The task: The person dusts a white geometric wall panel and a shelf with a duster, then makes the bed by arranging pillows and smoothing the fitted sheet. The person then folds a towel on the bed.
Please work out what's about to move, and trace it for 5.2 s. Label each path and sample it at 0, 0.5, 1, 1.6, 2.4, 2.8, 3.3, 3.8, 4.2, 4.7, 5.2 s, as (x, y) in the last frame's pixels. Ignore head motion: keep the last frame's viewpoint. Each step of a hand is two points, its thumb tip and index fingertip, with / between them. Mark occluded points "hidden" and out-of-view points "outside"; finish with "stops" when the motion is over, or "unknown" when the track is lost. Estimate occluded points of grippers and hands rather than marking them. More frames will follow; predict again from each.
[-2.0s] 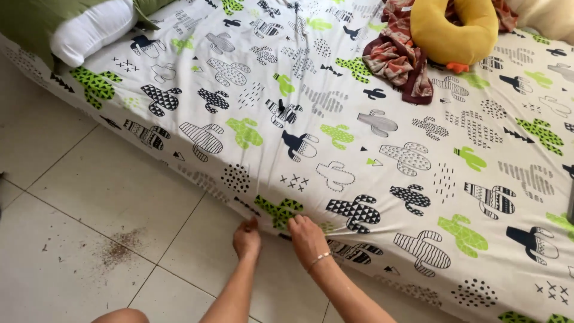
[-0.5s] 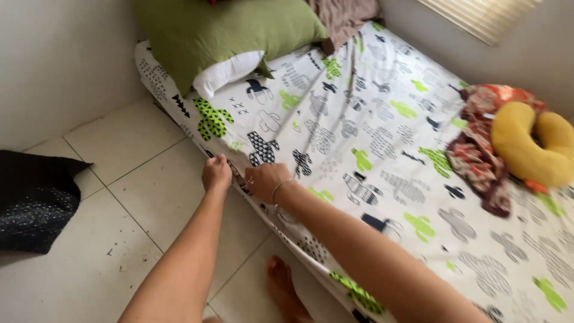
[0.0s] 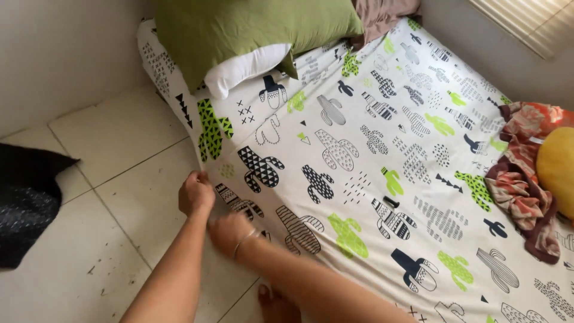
white cactus-print fitted sheet: (404, 179) (391, 167) (384, 167) (394, 186) stops
yellow chick neck pillow: (558, 170) (558, 170) (558, 170) (558, 170) (558, 170) (558, 170) (558, 170) (558, 170) (567, 181) outside outside
left hand: (200, 173)/(206, 178) (190, 136)/(194, 141) (169, 113)/(176, 121) (174, 122)/(168, 119) (464, 316)/(467, 308) outside (556, 314)/(550, 293) outside (535, 211)/(549, 191) outside outside
right hand: (220, 236)/(223, 241) (228, 163)/(233, 161) (198, 150)/(203, 152) (199, 145)/(198, 149) (454, 320)/(454, 300) outside (531, 300)/(532, 279) (564, 221)/outside (555, 210)/(567, 187) outside outside

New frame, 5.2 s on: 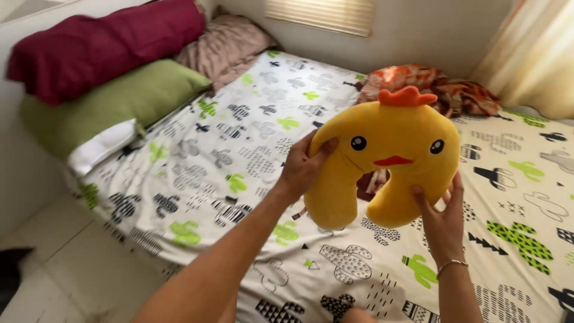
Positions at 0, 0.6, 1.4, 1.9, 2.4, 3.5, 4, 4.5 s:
yellow chick neck pillow: (384, 148) (263, 114) (195, 67) stops
orange floral towel: (422, 85) (422, 85) (422, 85) (422, 85) (365, 107) (277, 203) (288, 196) (279, 220)
left hand: (341, 139)/(342, 136) (243, 180)/(201, 141) (194, 89)/(174, 94) (237, 126)/(224, 124) (328, 171)/(328, 156) (292, 104)/(344, 124) (299, 88)/(311, 93) (354, 131)/(354, 118)
right hand: (408, 188)/(451, 170) (301, 136)/(323, 118) (220, 73)/(234, 63) (271, 103)/(273, 87) (364, 162)/(366, 155) (341, 119)/(361, 100) (375, 116)/(425, 97) (323, 93)/(333, 88)

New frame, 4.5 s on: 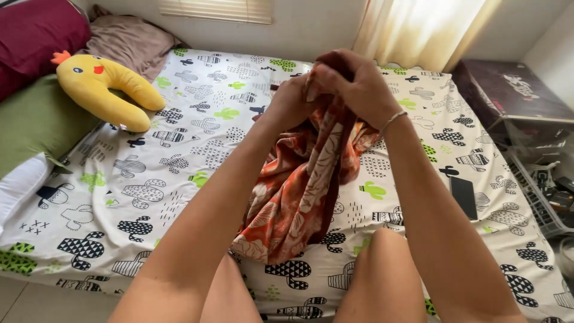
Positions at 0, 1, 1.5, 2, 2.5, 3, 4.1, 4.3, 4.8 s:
orange floral towel: (300, 179) (316, 175) (313, 156) (315, 159) (317, 162) (300, 168) (306, 167) (314, 153) (321, 155)
left hand: (325, 99)/(320, 89) (375, 127)/(345, 85) (297, 114)/(295, 99) (324, 96)/(326, 82) (340, 110)/(329, 106) (298, 77)/(305, 86) (305, 93)/(304, 90) (244, 101)/(238, 78) (264, 105)/(253, 50)
right hand: (317, 70)/(316, 66) (361, 62)/(370, 35) (357, 65)/(347, 52) (337, 107)/(320, 73) (333, 118)/(336, 88) (303, 133)/(302, 127) (315, 102)/(320, 101) (378, 64)/(380, 73) (335, 67)/(347, 52)

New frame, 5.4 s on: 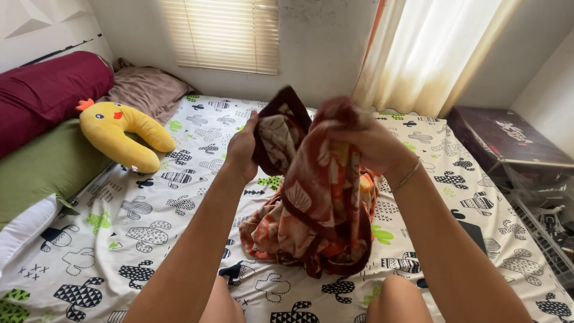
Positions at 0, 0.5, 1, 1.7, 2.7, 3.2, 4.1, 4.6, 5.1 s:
orange floral towel: (314, 193) (315, 191) (315, 208) (311, 204) (300, 198) (289, 117) (279, 189) (277, 179) (283, 175)
left hand: (259, 111)/(276, 123) (280, 131)/(299, 130) (299, 139)/(292, 144) (289, 139)/(306, 144) (257, 117)/(246, 107) outside (161, 131)/(157, 127) (159, 132)/(153, 131) (130, 103)/(138, 119)
right hand: (320, 134)/(319, 116) (341, 128)/(345, 113) (302, 159)/(300, 131) (310, 129)/(302, 122) (325, 199)/(322, 163) (426, 86)/(422, 66) (373, 189)/(390, 191) (424, 148)/(421, 136) (494, 130)/(493, 116)

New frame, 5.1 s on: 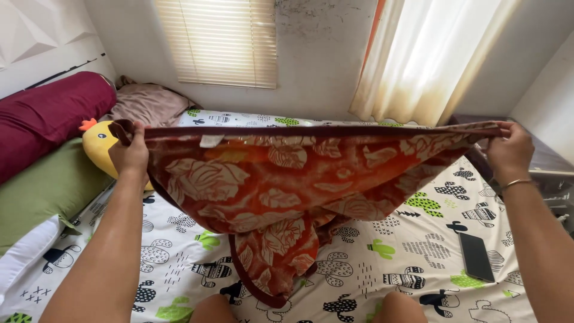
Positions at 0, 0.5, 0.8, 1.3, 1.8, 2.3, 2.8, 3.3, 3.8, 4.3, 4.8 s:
orange floral towel: (287, 188) (291, 195) (288, 208) (295, 223) (295, 219) (303, 221) (324, 219) (308, 218) (300, 219) (300, 215) (299, 220)
left hand: (139, 121)/(146, 136) (111, 140)/(119, 147) (123, 137)/(125, 139) (173, 164)/(174, 167) (198, 155)/(205, 144) (231, 131)/(240, 118) (283, 133)/(291, 120) (326, 141)/(338, 127) (323, 150)/(334, 132) (284, 136)/(287, 121) (299, 160)/(311, 141)
right hand: (494, 140)/(493, 127) (528, 134)/(505, 125) (454, 190)/(460, 176) (423, 197)/(425, 205) (430, 171)/(427, 167) (430, 142)/(446, 132) (437, 112)/(431, 102) (339, 173)/(344, 159) (331, 193)/(332, 175) (352, 204)/(350, 232) (336, 178)/(330, 181)

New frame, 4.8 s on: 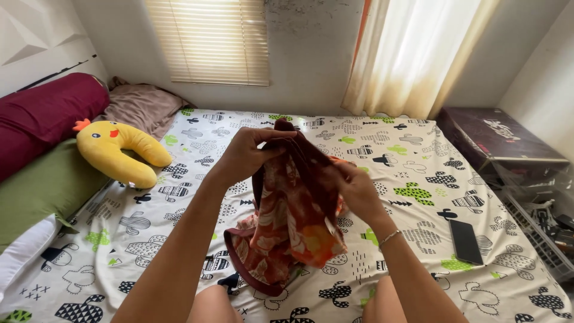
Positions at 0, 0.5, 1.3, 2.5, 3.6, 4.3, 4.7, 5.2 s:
orange floral towel: (289, 211) (312, 193) (294, 182) (303, 200) (292, 147) (290, 137) (304, 150) (292, 144)
left hand: (287, 152)/(297, 134) (311, 202)/(318, 167) (279, 94)/(285, 108) (294, 148)/(294, 151) (285, 56)/(276, 73) (246, 25)/(264, 36) (247, 91)/(254, 83) (257, 80)/(261, 69)
right hand: (324, 170)/(319, 174) (328, 157)/(318, 121) (325, 194)/(317, 192) (336, 163)/(338, 160) (320, 129)/(321, 110) (338, 97)/(334, 98) (342, 91)/(341, 91) (352, 78)/(337, 92)

